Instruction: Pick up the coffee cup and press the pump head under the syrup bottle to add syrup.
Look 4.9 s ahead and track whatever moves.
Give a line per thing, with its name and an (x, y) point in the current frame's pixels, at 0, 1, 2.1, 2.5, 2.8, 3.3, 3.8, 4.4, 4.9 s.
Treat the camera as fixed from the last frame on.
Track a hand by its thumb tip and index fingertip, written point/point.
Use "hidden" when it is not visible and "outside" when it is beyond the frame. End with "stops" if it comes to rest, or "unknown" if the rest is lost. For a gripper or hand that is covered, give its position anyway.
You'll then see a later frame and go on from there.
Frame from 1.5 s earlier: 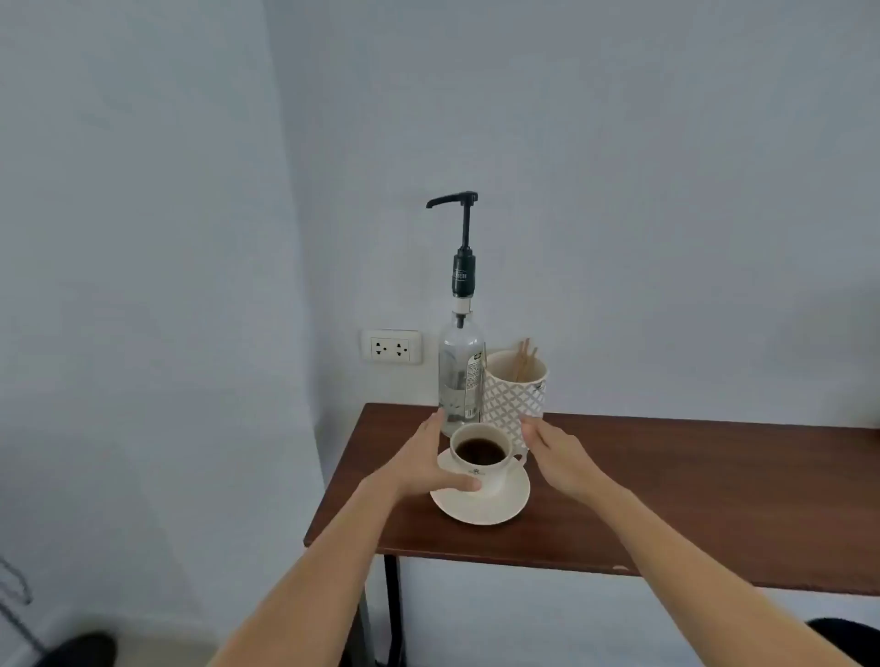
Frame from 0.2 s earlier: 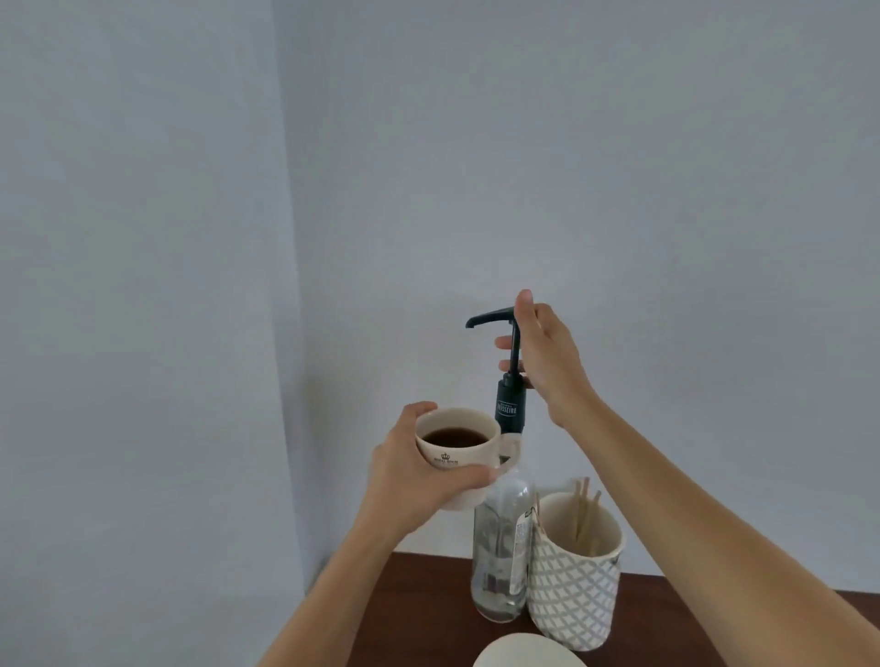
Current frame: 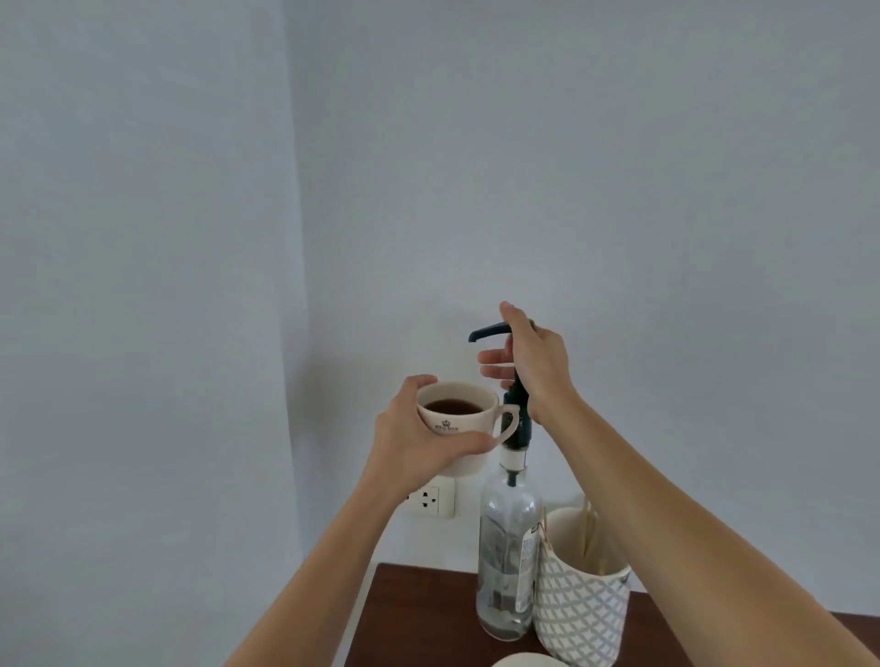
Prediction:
white coffee cup: (459, 425) (470, 398) (472, 396) (472, 397) (473, 398) (474, 400) (476, 403) (499, 492) (542, 648)
left hand: (491, 443)/(442, 379) (509, 408)/(460, 357) (509, 403)/(458, 353) (510, 404)/(459, 353) (510, 406)/(459, 355) (513, 409)/(460, 357) (517, 411)/(461, 357) (538, 521)/(480, 442) outside/(534, 602)
right hand: (506, 305)/(500, 341) (508, 326)/(491, 347) (506, 322)/(493, 341) (508, 325)/(497, 343) (511, 332)/(499, 352) (511, 335)/(499, 359) (549, 315)/(532, 350) (551, 467)/(520, 474) (593, 632)/(565, 605)

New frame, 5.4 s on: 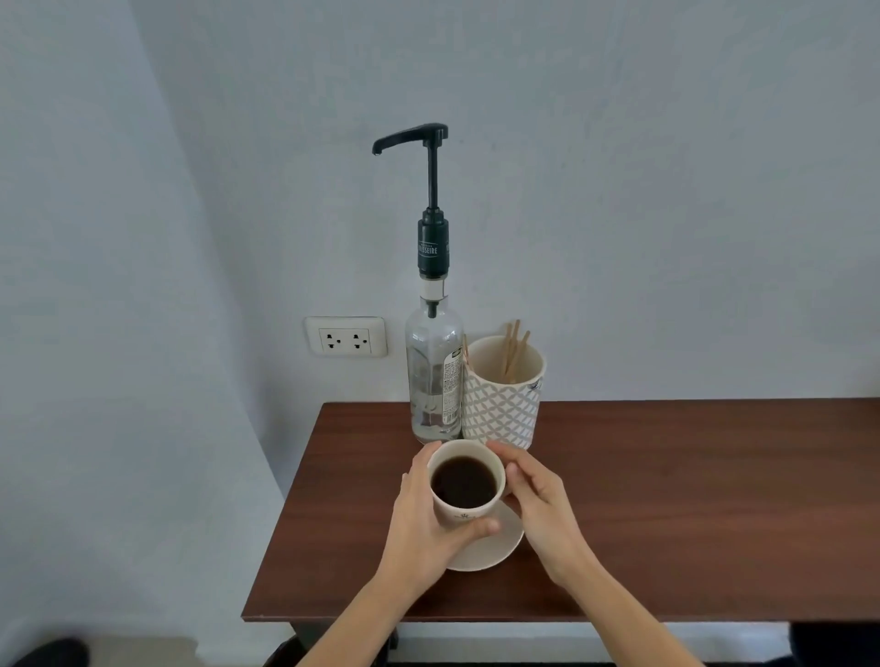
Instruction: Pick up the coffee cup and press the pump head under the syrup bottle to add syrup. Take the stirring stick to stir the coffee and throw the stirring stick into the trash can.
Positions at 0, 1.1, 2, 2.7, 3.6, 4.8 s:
wooden stirring stick: hidden (473, 464) (476, 435) (474, 439) (503, 443) (513, 451)
right hand: (509, 466)/(485, 448) (479, 422)/(477, 449) (487, 396)/(487, 420) (490, 397)/(491, 424) (523, 395)/(515, 425) (559, 405)/(541, 421)

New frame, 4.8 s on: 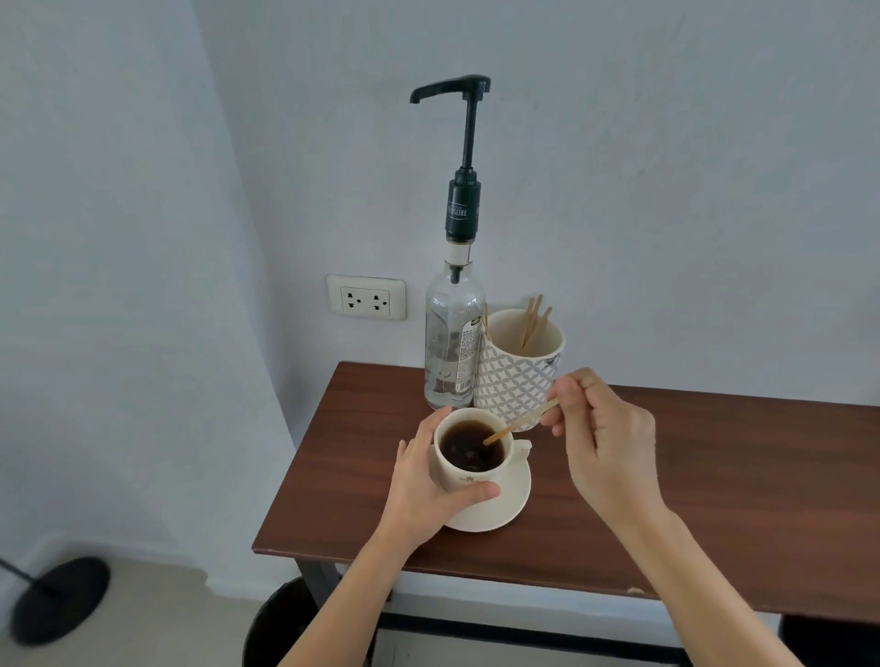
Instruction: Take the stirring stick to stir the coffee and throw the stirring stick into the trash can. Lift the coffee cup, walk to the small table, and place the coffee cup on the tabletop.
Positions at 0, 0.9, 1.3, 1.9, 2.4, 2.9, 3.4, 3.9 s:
white coffee cup: (474, 450) (474, 450) (474, 450) (474, 450) (474, 450) (474, 450) (472, 468) (470, 496)
white saucer: (483, 495) (483, 495) (483, 495) (483, 495) (483, 495) (483, 495) (469, 501) (466, 527)
wooden stirring stick: (525, 419) (408, 405) (186, 485) hidden hidden hidden hidden hidden
left hand: (504, 492)/(468, 410) (213, 410)/(210, 392) (192, 393)/(150, 399) (206, 387)/(157, 398) (361, 456)/(341, 392) (470, 472)/(446, 404) (453, 547)/(428, 437) (429, 550)/(422, 456)
right hand: (577, 378)/(556, 393) (476, 391)/(440, 404) (215, 479)/(197, 486) (246, 525)/(250, 517) (478, 493)/(465, 493) (528, 451)/(519, 428) (494, 529)/(517, 487) (459, 580)/(513, 522)

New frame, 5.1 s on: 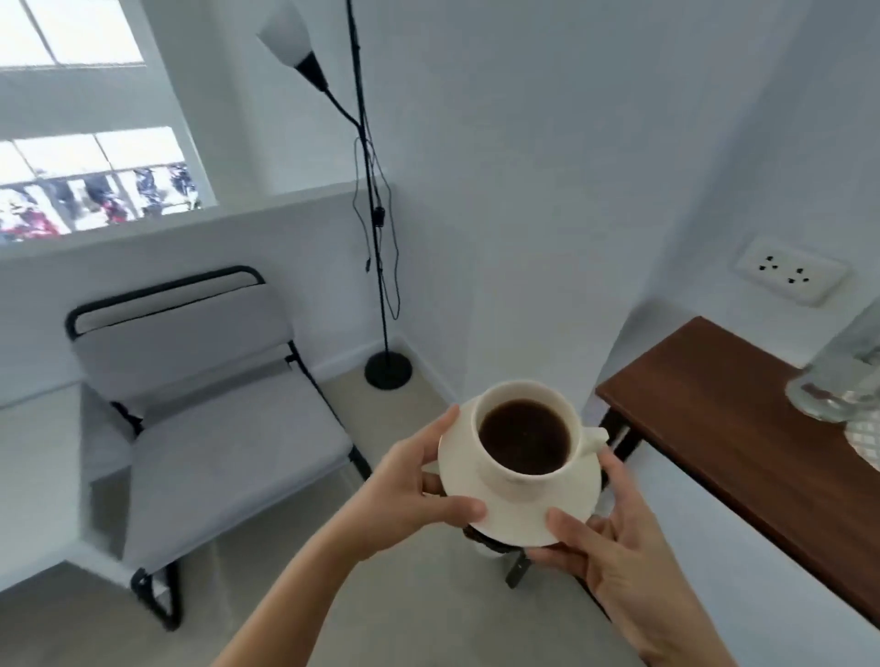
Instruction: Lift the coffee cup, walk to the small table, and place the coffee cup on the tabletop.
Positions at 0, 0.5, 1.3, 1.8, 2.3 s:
white coffee cup: (524, 440) outside outside outside outside
white saucer: (518, 476) outside outside outside outside
left hand: (478, 509)/(465, 404) outside outside outside outside
right hand: (547, 532)/(577, 434) outside/(11, 503) outside outside outside

